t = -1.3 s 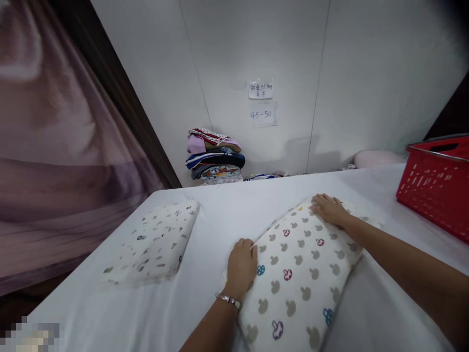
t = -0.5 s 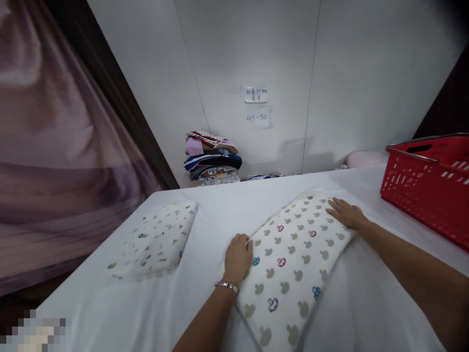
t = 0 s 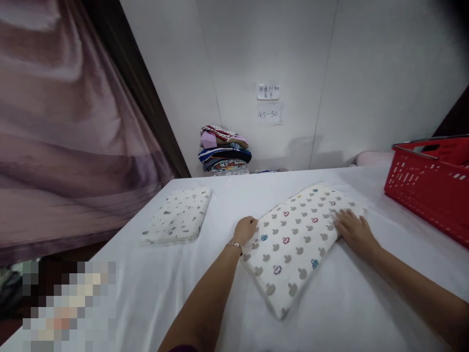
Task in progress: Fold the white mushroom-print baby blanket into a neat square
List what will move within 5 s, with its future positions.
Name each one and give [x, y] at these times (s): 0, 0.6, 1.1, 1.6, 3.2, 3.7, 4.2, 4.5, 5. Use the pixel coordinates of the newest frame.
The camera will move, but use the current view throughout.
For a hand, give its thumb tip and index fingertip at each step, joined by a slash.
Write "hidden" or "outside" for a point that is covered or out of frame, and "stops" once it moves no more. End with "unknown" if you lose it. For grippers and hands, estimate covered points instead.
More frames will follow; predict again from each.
white mushroom-print baby blanket: [298, 235] [305, 235] [303, 236] [303, 235] [297, 238] [296, 232] [298, 238] [296, 242] [305, 242]
left hand: [256, 222]/[257, 226] [230, 247]/[234, 242] [235, 248]/[234, 248] [233, 244]/[234, 248] [274, 326]/[287, 304] [281, 305]/[286, 292] [282, 315]/[288, 312] [280, 326]/[288, 313] [269, 272]/[264, 254]
right hand: [336, 222]/[333, 213] [274, 325]/[263, 293] [272, 303]/[262, 282] [278, 304]/[264, 294] [359, 223]/[362, 220] [353, 198]/[352, 201] [351, 206]/[357, 204] [326, 218]/[324, 207] [283, 238]/[281, 223]

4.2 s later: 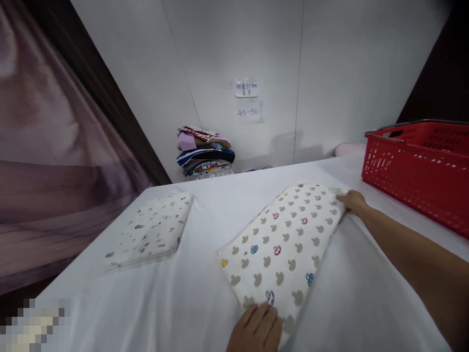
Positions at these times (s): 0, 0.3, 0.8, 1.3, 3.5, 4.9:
white mushroom-print baby blanket: [287, 237] [285, 241] [293, 240] [293, 238] [297, 230] [293, 245]
left hand: [275, 329]/[281, 324] [274, 342]/[282, 324] [258, 281]/[251, 260] [251, 275]/[240, 255] [248, 262]/[244, 268] [242, 271]/[240, 266]
right hand: [335, 197]/[340, 194] [313, 212]/[310, 201] [272, 239]/[269, 222] [267, 242]/[264, 224] unknown

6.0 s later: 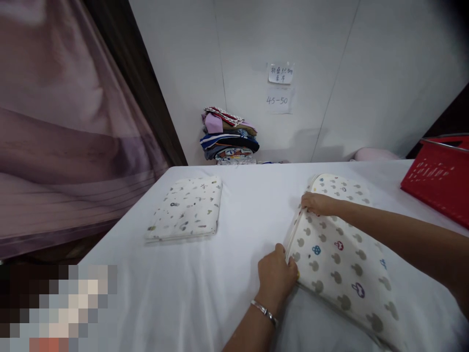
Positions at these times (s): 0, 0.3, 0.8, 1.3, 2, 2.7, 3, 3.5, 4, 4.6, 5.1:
right hand: [309, 208]/[306, 213] [308, 208]/[307, 212] [310, 206]/[305, 208] [310, 207]/[305, 209] [316, 194]/[310, 195] [315, 188]/[313, 182] [313, 186]/[312, 186] [309, 184]/[311, 183] [303, 211]/[302, 202] [355, 340]/[338, 297] [385, 341]/[355, 314]

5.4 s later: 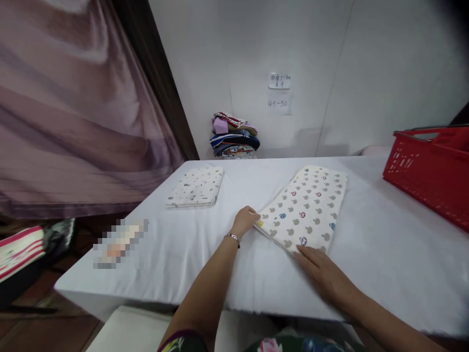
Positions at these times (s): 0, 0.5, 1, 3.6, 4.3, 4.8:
white mushroom-print baby blanket: [309, 205] [308, 206] [309, 207] [288, 208] [288, 215] [289, 214]
left hand: [258, 217]/[256, 215] [251, 221]/[253, 219] [254, 225]/[260, 222] [279, 261]/[282, 237] [266, 238]/[265, 221] [267, 240]/[266, 221]
right hand: [311, 267]/[294, 253] [299, 258]/[290, 247] [301, 256]/[290, 247] unknown

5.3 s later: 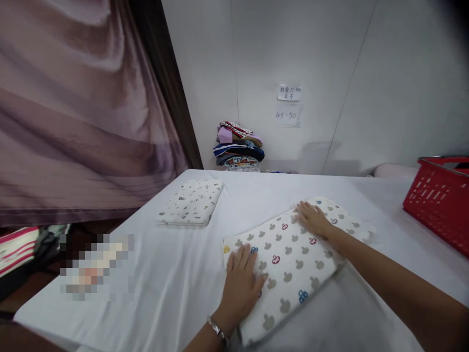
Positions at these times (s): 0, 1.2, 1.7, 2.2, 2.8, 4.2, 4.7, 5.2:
white mushroom-print baby blanket: [297, 252] [294, 250] [301, 251] [306, 249] [306, 251] [330, 249] [346, 247] [355, 248]
left hand: [261, 274]/[256, 252] [231, 226]/[221, 221] [238, 217]/[226, 215] unknown
right hand: [297, 216]/[297, 207] [351, 223]/[358, 228] [362, 237]/[364, 231] [300, 246]/[297, 231] [296, 273]/[291, 252] [312, 230]/[299, 220] unknown

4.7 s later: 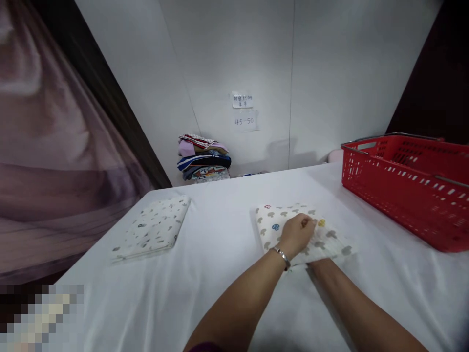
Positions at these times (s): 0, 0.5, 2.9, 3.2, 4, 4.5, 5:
white mushroom-print baby blanket: [297, 233] [308, 232] [304, 236] [304, 237] [292, 235] [289, 236] [290, 232]
left hand: [314, 223]/[314, 225] [329, 246]/[318, 226] [274, 217]/[263, 214] [270, 213]/[261, 208] [314, 256]/[303, 234] [330, 258]/[323, 240] [307, 257]/[301, 240]

